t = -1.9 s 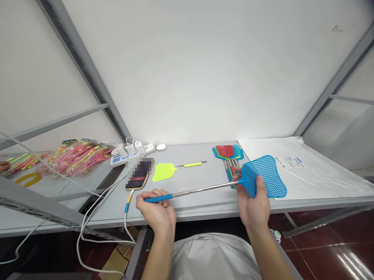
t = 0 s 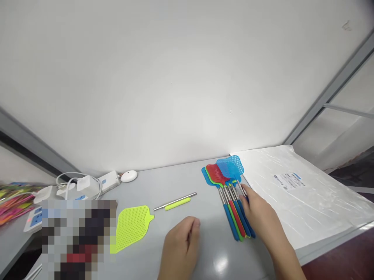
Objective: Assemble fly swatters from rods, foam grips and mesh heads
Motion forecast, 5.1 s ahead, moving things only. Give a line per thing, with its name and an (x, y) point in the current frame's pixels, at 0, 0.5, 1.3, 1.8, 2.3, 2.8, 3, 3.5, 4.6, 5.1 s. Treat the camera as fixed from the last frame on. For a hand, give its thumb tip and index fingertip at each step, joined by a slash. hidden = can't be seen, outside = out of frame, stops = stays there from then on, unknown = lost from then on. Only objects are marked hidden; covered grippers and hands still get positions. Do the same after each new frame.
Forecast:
blue fly swatter: (240, 189) (231, 191) (234, 194) stops
telescopic metal rod: (175, 201) (175, 201) (177, 202) (180, 207) (197, 205) outside outside outside (178, 242) (180, 236)
neon green foam grip: (178, 204) (178, 204) (179, 205) (190, 236) (152, 267) outside outside (197, 279) (174, 277) (176, 270)
left hand: (199, 224)/(199, 237) (193, 225)/(194, 239) (184, 225)/(186, 208) (185, 245)/(184, 244) (148, 278)/(152, 277) outside outside outside outside/(167, 263) outside/(169, 263)
right hand: (243, 195)/(240, 186) (236, 198)/(233, 190) (198, 202)/(194, 200) (185, 206)/(182, 210) (186, 227)/(189, 222) unknown

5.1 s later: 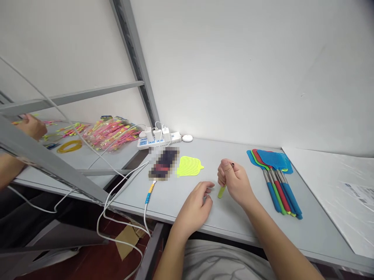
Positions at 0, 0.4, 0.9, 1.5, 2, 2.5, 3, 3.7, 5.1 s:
telescopic metal rod: (228, 173) (209, 174) (178, 171) (210, 181) (239, 195) (239, 200) (247, 213) (256, 213) (268, 220)
neon green foam grip: (222, 191) (216, 192) (209, 193) (201, 194) (223, 205) (226, 213) (231, 222) hidden (202, 208)
neon green mesh head: (190, 166) (190, 166) (182, 168) (248, 158) (286, 184) (289, 190) (299, 195) (304, 202) outside
left hand: (208, 199)/(216, 186) (219, 192)/(223, 188) (181, 179)/(187, 180) (212, 189)/(215, 189) (233, 202)/(236, 197) (235, 206)/(238, 203) (249, 221)/(251, 228) (251, 222)/(253, 216) (254, 216)/(253, 235)
right hand: (222, 163)/(225, 178) (198, 172)/(205, 186) (180, 175)/(184, 156) (250, 159)/(244, 169) (275, 187)/(269, 195) (275, 192)/(269, 208) (283, 202)/(285, 220) (270, 208)/(270, 224) (274, 212)/(267, 222)

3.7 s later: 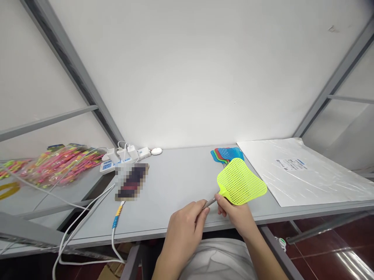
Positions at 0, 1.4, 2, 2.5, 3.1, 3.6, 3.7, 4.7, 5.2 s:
telescopic metal rod: (210, 202) (214, 204) (213, 202) (228, 200) (217, 193) (218, 194) (219, 195) (257, 195) (244, 199)
neon green foam grip: hidden (161, 212) (125, 225) (151, 232) (86, 221) (87, 222) (86, 226) (127, 220) (145, 217)
neon green mesh head: (241, 183) (284, 198) (305, 183) (306, 174) (353, 174) (348, 175) (348, 175) (367, 166) (346, 184)
left hand: (206, 211)/(210, 206) (203, 205)/(206, 221) (177, 203)/(171, 224) (198, 204)/(198, 224) (133, 196)/(130, 218) (144, 196)/(149, 216) (148, 196)/(154, 216) (151, 199)/(156, 220) (170, 199)/(177, 218)
right hand: (216, 195)/(220, 208) (216, 197)/(213, 206) (246, 188)/(242, 194) (219, 200)/(211, 204) (263, 181)/(255, 184) (259, 182)/(251, 187) (260, 183)/(253, 188) (273, 183)/(259, 191) (226, 196)/(210, 195)

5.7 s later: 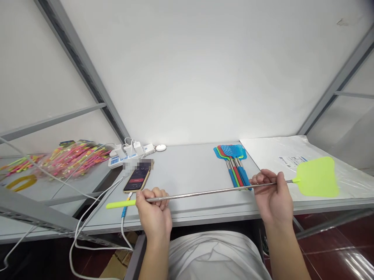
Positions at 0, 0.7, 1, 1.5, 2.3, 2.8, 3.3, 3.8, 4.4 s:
telescopic metal rod: (213, 192) (207, 194) (219, 192) (226, 197) (221, 165) (234, 158) (235, 157) (225, 159) (198, 165)
neon green foam grip: (122, 204) (160, 198) (182, 195) (199, 204) (220, 190) (237, 177) (239, 178) hidden hidden
neon green mesh head: (316, 177) (262, 192) (256, 191) (269, 186) (223, 142) (233, 144) (234, 145) (234, 151) (218, 161)
pile of colorful fly swatters: (232, 163) (232, 163) (232, 163) (232, 163) (232, 163) (232, 163) (233, 160) (224, 162) (200, 168)
left hand: (143, 188)/(151, 204) (178, 185)/(188, 200) (205, 184)/(214, 199) (181, 186)/(189, 195) (222, 176)/(224, 182) (238, 164)/(237, 171) (240, 158)/(234, 163) (232, 166)/(221, 160) (200, 173)/(198, 165)
right hand: (282, 173)/(264, 172) (244, 185)/(230, 176) (242, 186)/(227, 176) (247, 186)/(229, 177) (227, 182)/(225, 169) (246, 174)/(245, 171) (244, 175)/(243, 171) (214, 192)/(214, 174) (199, 176)/(200, 158)

